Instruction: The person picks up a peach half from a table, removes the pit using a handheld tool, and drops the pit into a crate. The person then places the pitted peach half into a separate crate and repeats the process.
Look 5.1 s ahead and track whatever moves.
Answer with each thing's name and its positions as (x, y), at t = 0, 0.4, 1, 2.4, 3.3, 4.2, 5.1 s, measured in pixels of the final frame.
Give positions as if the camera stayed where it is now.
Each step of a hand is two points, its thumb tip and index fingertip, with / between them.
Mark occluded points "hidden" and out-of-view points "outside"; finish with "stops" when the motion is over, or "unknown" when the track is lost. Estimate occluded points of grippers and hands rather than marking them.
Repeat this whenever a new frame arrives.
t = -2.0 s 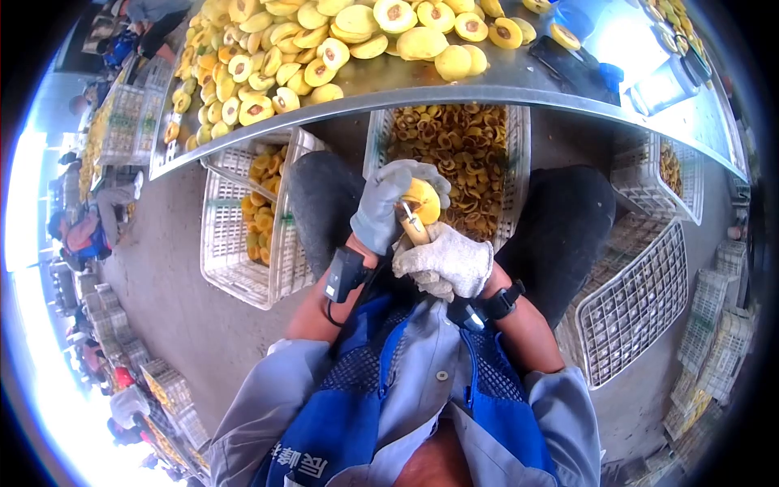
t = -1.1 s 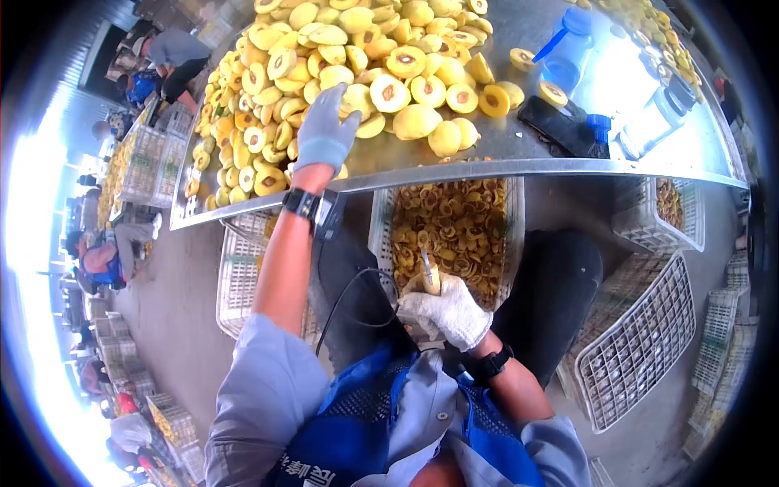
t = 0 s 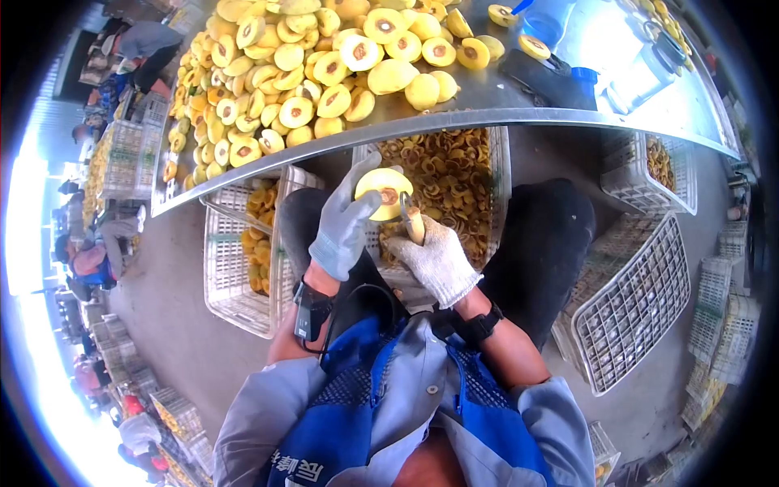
wooden-handled pitting tool: (414, 222) (420, 222) (416, 228) (399, 261) (403, 237) (415, 220) (445, 202)
yellow peach half: (383, 194) (399, 192) (393, 203) (402, 237) hidden hidden hidden
yellow peach half: (333, 101) (333, 101) (333, 101) (333, 101) (331, 99) (382, 175) (409, 217)
left hand: (377, 193)/(378, 158) (400, 201)/(387, 161) (409, 232)/(381, 170) (404, 223)/(413, 215) (329, 108)/(311, 93) (381, 177)/(372, 150) (407, 232)/(411, 188)
right hand: (392, 244)/(399, 234) (392, 243)/(392, 237) (392, 259)/(387, 251) (385, 298)/(390, 290) (381, 269)/(383, 268) (395, 241)/(400, 235) (420, 225)/(416, 218)

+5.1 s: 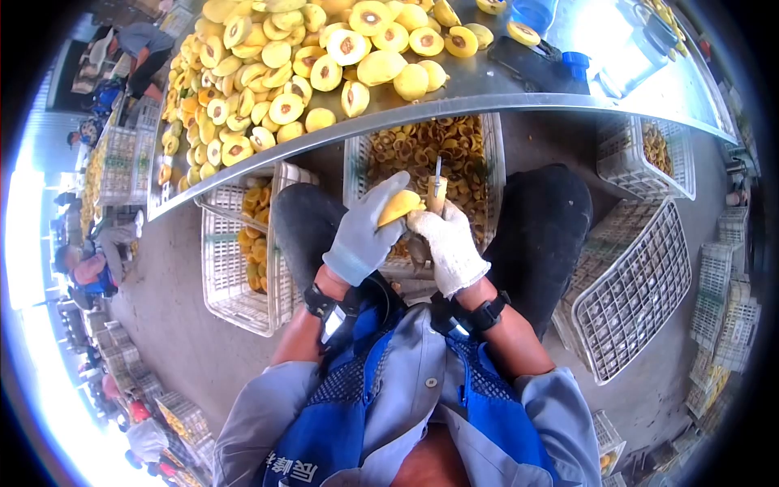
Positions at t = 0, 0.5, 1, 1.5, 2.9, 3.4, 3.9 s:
wooden-handled pitting tool: (436, 191) (407, 216) (397, 233) (390, 247) (389, 227) (402, 212) (404, 222)
yellow peach half: (399, 207) (382, 190) (380, 203) (380, 224) hidden hidden hidden
yellow peach half: (286, 108) (286, 108) (286, 108) (286, 108) (290, 106) (368, 175) (390, 192)
left hand: (399, 223)/(401, 178) (389, 199)/(376, 159) (384, 213)/(378, 173) (381, 196)/(395, 203) (296, 111)/(281, 99) (367, 181)/(354, 149) (385, 202)/(377, 168)
right hand: (412, 215)/(407, 208) (393, 232)/(403, 223) (387, 253)/(387, 253) (383, 268)/(381, 262) (372, 252)/(377, 253) (388, 229)/(399, 224) (389, 241)/(394, 238)

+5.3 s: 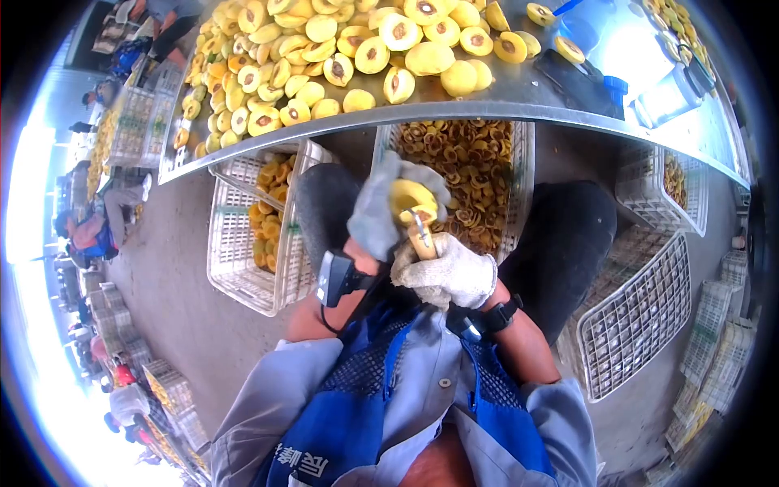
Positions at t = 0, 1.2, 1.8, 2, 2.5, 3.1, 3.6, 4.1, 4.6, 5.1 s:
wooden-handled pitting tool: (421, 239) (429, 216) (430, 214) (425, 223) (418, 238) (420, 231) (428, 220) (467, 194) (444, 209) (435, 223)
yellow peach half: (358, 101) (339, 102) (421, 191) (421, 195) (422, 215) hidden hidden hidden hidden hidden
yellow peach half: (398, 85) (398, 85) (398, 85) (398, 85) (398, 85) (398, 85) (400, 83) (426, 140) (410, 181) (416, 191)
left hand: (383, 159)/(414, 170) (321, 93)/(346, 81) (409, 166)/(431, 159) (419, 170)/(429, 168) (429, 184)/(442, 204) (280, 150)/(268, 142) (410, 92)/(384, 91) (434, 149)/(426, 124) (407, 170)/(418, 146) (439, 207)/(426, 161)
right hand: (403, 276)/(402, 274) (407, 242)/(408, 241) (415, 232)/(425, 226) (414, 241)/(419, 241) (405, 269)/(403, 263) (398, 262)/(401, 261) (406, 248)/(406, 247) (436, 206)/(433, 201) (422, 219)/(432, 213) (419, 232)/(421, 234)

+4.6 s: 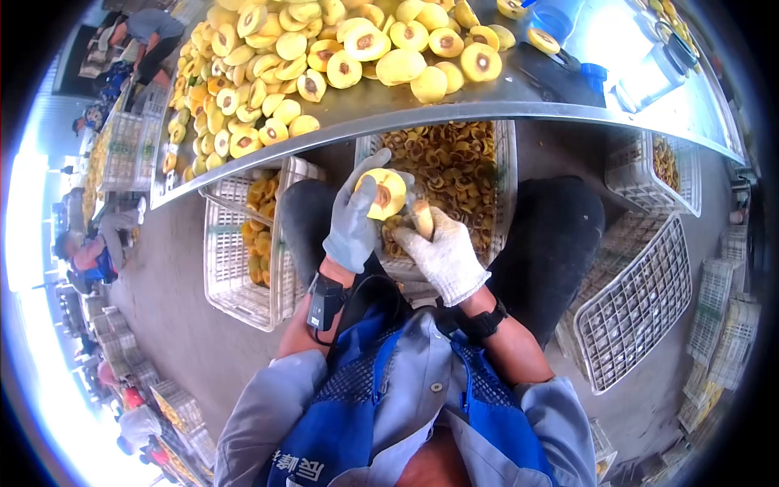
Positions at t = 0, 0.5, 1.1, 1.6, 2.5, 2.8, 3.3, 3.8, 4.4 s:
wooden-handled pitting tool: (421, 217) (414, 231) (401, 239) (398, 250) (398, 238) (404, 234) (415, 215) (434, 209) (440, 206)
yellow peach half: (381, 194) (390, 202) (388, 220) (389, 232) hidden hidden hidden hidden hidden
yellow peach half: (344, 69) (344, 69) (344, 69) (344, 69) (344, 69) (346, 65) (358, 115) (390, 186) (403, 202)
left hand: (377, 183)/(390, 157) (415, 215)/(399, 170) (392, 198)/(403, 191) (399, 209)/(412, 223) (312, 125)/(301, 110) (356, 74)/(328, 46) (354, 107)/(357, 94) (393, 192)/(389, 158) (392, 214)/(389, 169)
right hand: (399, 229)/(410, 222) (398, 241)/(401, 243) (390, 266)/(390, 266) (387, 282)/(391, 281) (378, 270)/(382, 267) (383, 262)/(384, 259) (390, 243)/(390, 241) (401, 224)/(402, 216) (408, 216)/(410, 216)

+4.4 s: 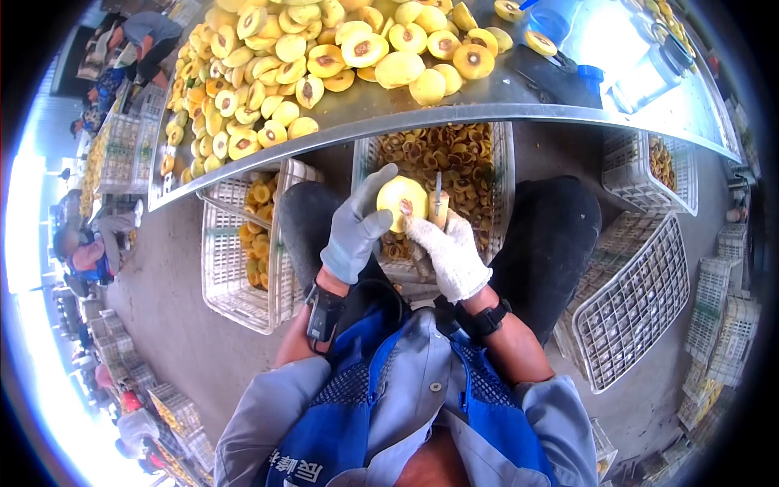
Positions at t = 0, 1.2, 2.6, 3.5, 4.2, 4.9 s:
wooden-handled pitting tool: (439, 207) (434, 203) (415, 222) (413, 227) (415, 235) (412, 247)
yellow peach half: (403, 203) (394, 212) (388, 193) (392, 206) (390, 206) (398, 212)
left hand: (392, 215)/(389, 171) (398, 226)/(394, 187) (391, 199)/(376, 165) (417, 226)/(393, 178) (417, 217)/(388, 178) (415, 227)/(408, 190)
right hand: (408, 217)/(410, 217) (420, 210)/(405, 226) (403, 236)/(410, 226) (393, 245)/(394, 246) (393, 239)/(396, 234) (389, 266)/(389, 262)

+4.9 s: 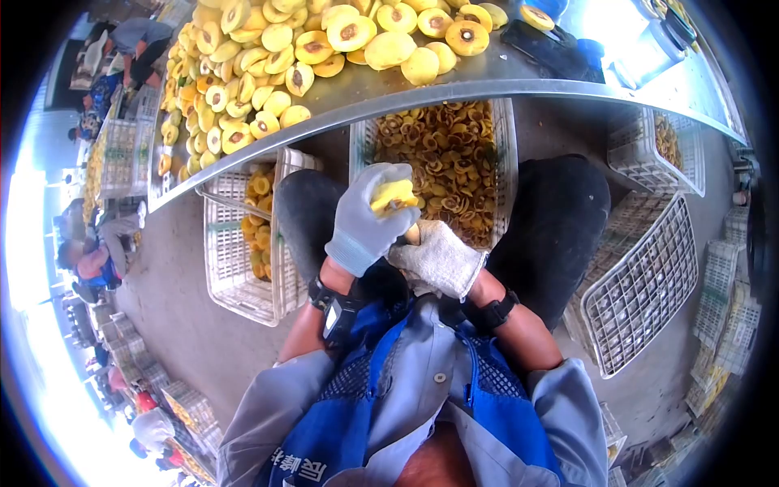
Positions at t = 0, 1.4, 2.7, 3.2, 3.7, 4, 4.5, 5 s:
wooden-handled pitting tool: (411, 233) (403, 239) (403, 235) (407, 222) (429, 194) (429, 189) (417, 212) (409, 226)
yellow peach half: (393, 197) (391, 209) (291, 194) hidden hidden hidden hidden hidden
large yellow peach half: (389, 50) (389, 50) (389, 50) (389, 50) (381, 71) (406, 153) (406, 175) (398, 188)
left hand: (413, 212)/(403, 173) (410, 213)/(415, 196) (280, 178)/(290, 162) (372, 86)/(366, 48) (387, 80)/(376, 45) (407, 162)/(397, 117) (406, 190)/(403, 140) (397, 206)/(403, 148)
right hand: (388, 253)/(388, 249) (389, 272)/(394, 269) (388, 278)/(389, 278) (386, 255)/(388, 252) (408, 217)/(409, 216) (416, 203)/(421, 197) (410, 234)/(413, 229) (397, 269)/(394, 268)

